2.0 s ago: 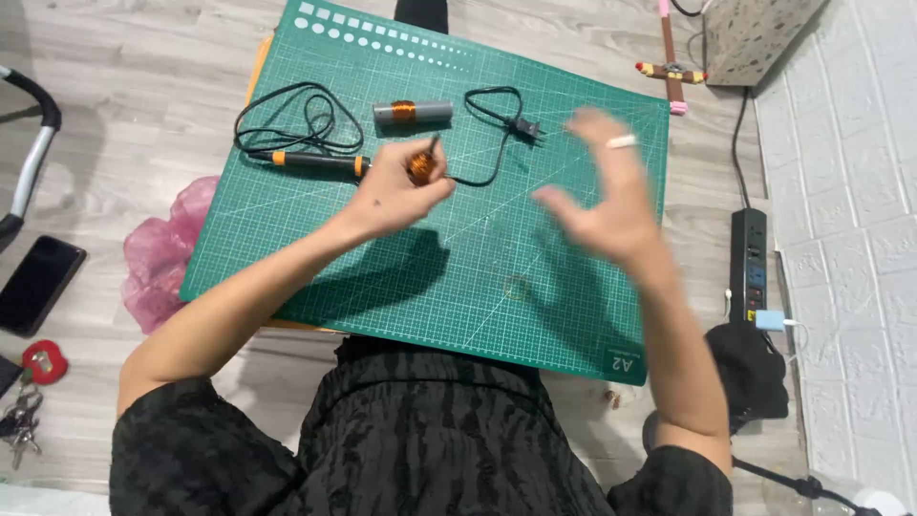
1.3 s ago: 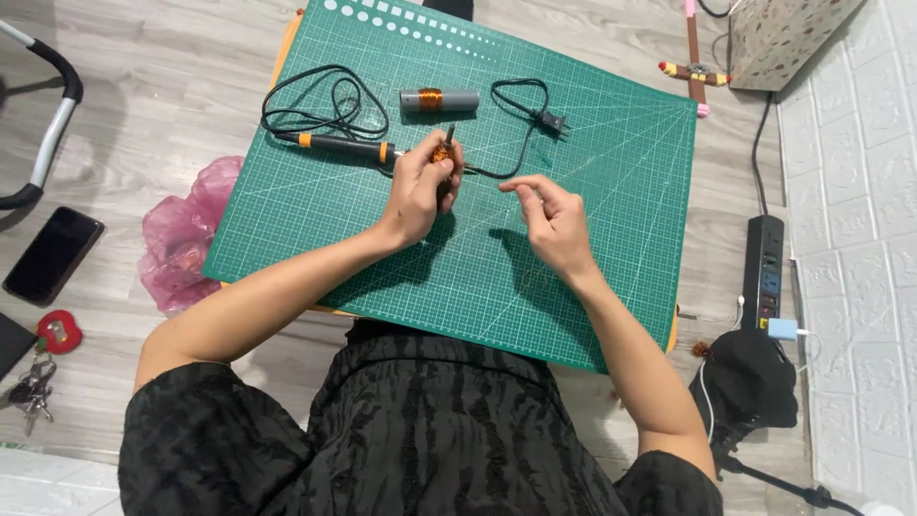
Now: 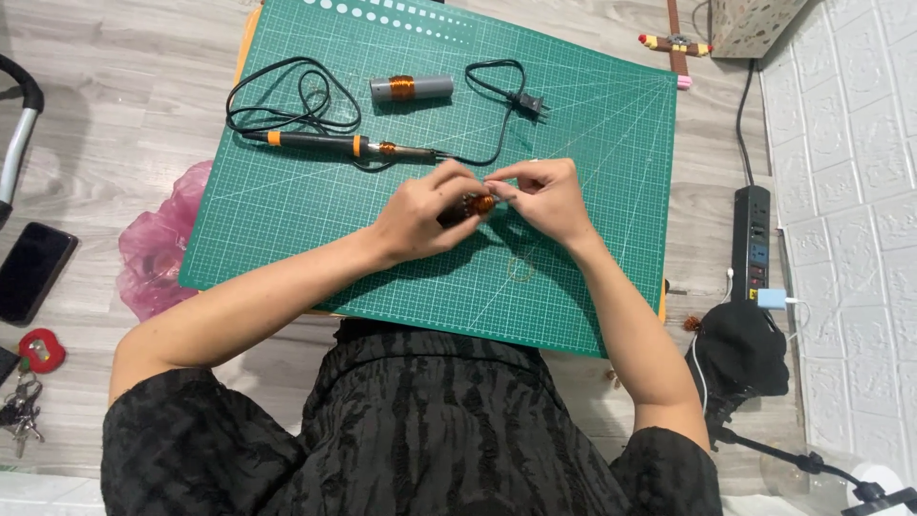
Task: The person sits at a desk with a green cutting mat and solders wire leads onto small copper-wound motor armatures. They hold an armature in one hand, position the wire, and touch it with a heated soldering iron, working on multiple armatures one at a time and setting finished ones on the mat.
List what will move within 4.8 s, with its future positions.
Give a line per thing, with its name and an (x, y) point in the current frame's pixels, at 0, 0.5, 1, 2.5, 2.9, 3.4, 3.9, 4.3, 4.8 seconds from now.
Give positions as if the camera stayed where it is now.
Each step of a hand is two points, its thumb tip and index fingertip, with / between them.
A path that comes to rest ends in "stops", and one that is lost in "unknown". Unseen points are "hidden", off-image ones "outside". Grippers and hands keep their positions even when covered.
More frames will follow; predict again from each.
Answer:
small copper-wound motor armature: (474, 205) (461, 188) (470, 207) (470, 216) (450, 174) (473, 212) (457, 178) (475, 222) (460, 183)
left hand: (482, 213)/(487, 190) (466, 196)/(470, 174) (479, 212)/(479, 192) (472, 221)/(482, 190) (459, 181)/(451, 162) (472, 218)/(481, 186) (463, 184)/(460, 168) (477, 230)/(486, 198) (466, 188)/(460, 169)
right hand: (491, 186)/(489, 183) (489, 189)/(482, 192) (484, 184)/(479, 186) (487, 181)/(484, 186) (479, 198)/(475, 201) (497, 173)/(496, 171) (485, 202)/(479, 202) stops

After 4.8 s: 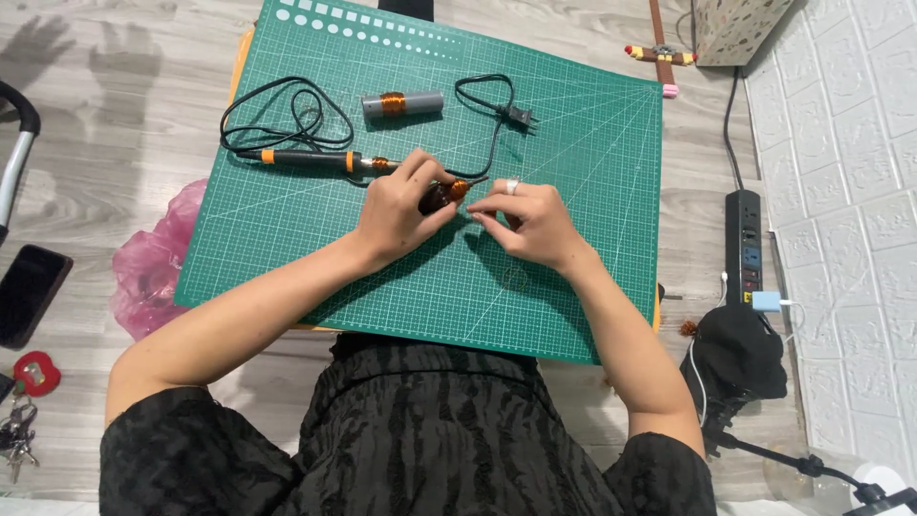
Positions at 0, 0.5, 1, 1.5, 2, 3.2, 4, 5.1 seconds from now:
small copper-wound motor armature: (449, 193) (460, 226) (460, 219) (448, 202) (468, 210) (468, 203) (460, 203) (459, 183)
left hand: (455, 199)/(448, 180) (461, 233)/(471, 198) (468, 226)/(474, 202) (462, 214)/(450, 188) (454, 221)/(464, 201) (464, 209)/(477, 187) (456, 208)/(471, 192) (456, 195)/(463, 170)
right hand: (476, 212)/(471, 214) (473, 197)/(479, 198) (476, 197)/(474, 200) (474, 195)/(474, 205) (486, 173)/(486, 178) (486, 174)/(478, 175) (478, 187)/(480, 192) (472, 193)/(473, 199)

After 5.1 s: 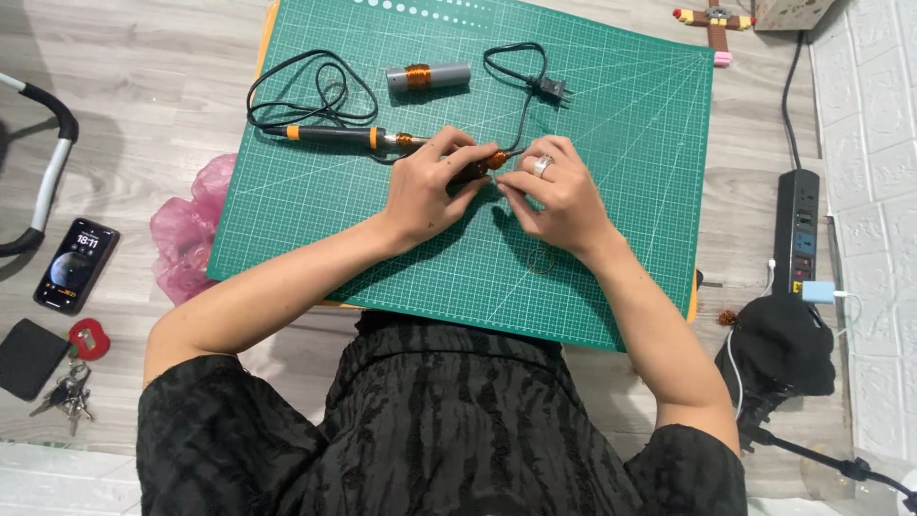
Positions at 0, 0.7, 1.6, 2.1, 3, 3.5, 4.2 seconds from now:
small copper-wound motor armature: (487, 163) (498, 201) (460, 136) (422, 109) (291, 8) (407, 101) (435, 144)
left hand: (484, 175)/(492, 149) (494, 209)/(507, 182) (475, 144)/(469, 112) (450, 110)/(452, 111) (322, 18)/outside (418, 109)/(424, 81) (453, 155)/(447, 128)
right hand: (501, 174)/(503, 180) (518, 154)/(518, 157) (507, 168)/(503, 157) (515, 156)/(504, 155) (597, 132)/(573, 116) (534, 127)/(527, 87) (479, 181)/(458, 171)

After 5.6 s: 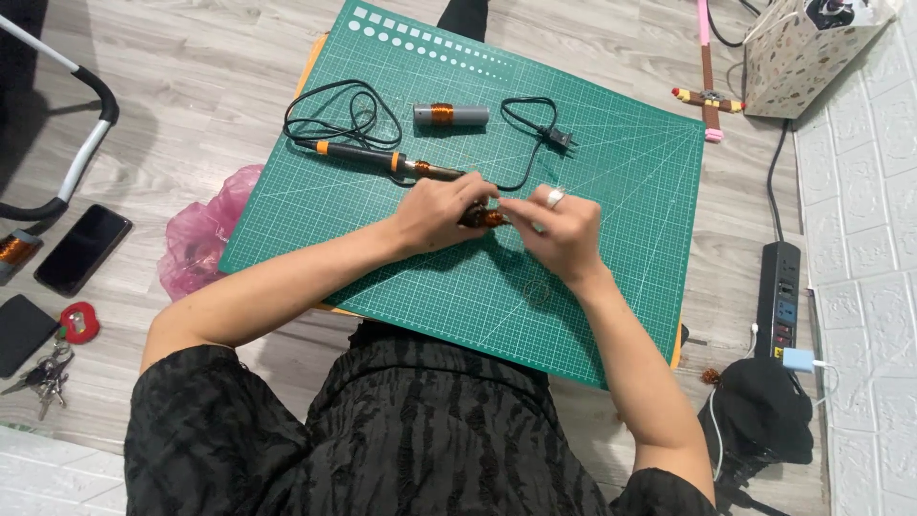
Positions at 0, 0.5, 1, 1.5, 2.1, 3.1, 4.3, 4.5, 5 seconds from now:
small copper-wound motor armature: (483, 218) (480, 196) (485, 219) (475, 180) (486, 215) (484, 200) (488, 224) (485, 206) (480, 200)
left hand: (487, 223)/(495, 195) (491, 201)/(492, 183) (490, 225)/(500, 197) (490, 188)/(490, 167) (491, 228)/(500, 195) (493, 216)/(490, 190) (495, 232)/(512, 199) (497, 216)/(501, 192) (484, 209)/(484, 190)

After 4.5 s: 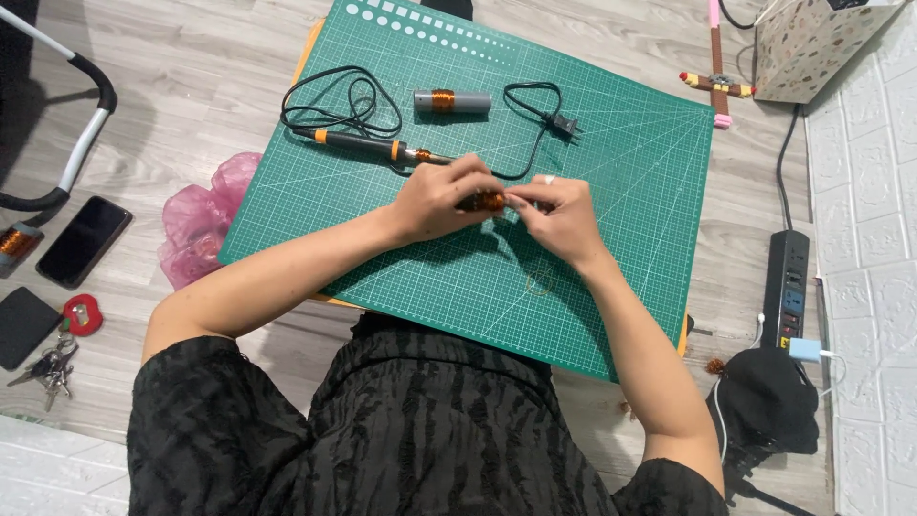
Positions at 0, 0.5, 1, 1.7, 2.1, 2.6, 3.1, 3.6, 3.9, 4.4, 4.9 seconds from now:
small copper-wound motor armature: (484, 201) (479, 195) (485, 198) (480, 166) (490, 210) (490, 197) (484, 184) (492, 207) (485, 177) (486, 192) (487, 195)
left hand: (497, 211)/(500, 187) (484, 204)/(483, 184) (477, 208)/(488, 192) (486, 181)/(496, 150) (485, 216)/(508, 184) (491, 210)/(507, 193) (484, 198)/(499, 177) (489, 212)/(508, 196) (489, 191)/(501, 165) (486, 201)/(499, 181) (484, 208)/(492, 182)
right hand: (510, 197)/(502, 198) (496, 203)/(498, 210) (505, 202)/(504, 210) (520, 194)/(510, 204) (519, 186)/(510, 199) (515, 187)/(512, 186) (511, 192)/(506, 201) (514, 193)/(511, 190) (511, 196)/(506, 192) (510, 184)/(511, 193) (509, 175)/(506, 183)

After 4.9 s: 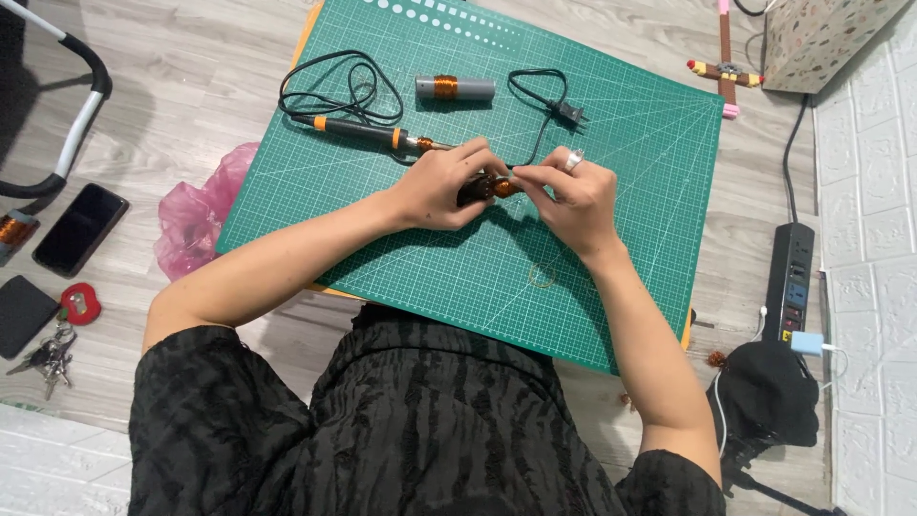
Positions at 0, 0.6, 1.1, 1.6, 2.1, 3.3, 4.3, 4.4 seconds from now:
right hand: (517, 165)/(514, 174) (522, 184)/(521, 183) (516, 183)/(511, 187) (515, 171)/(516, 177) stops

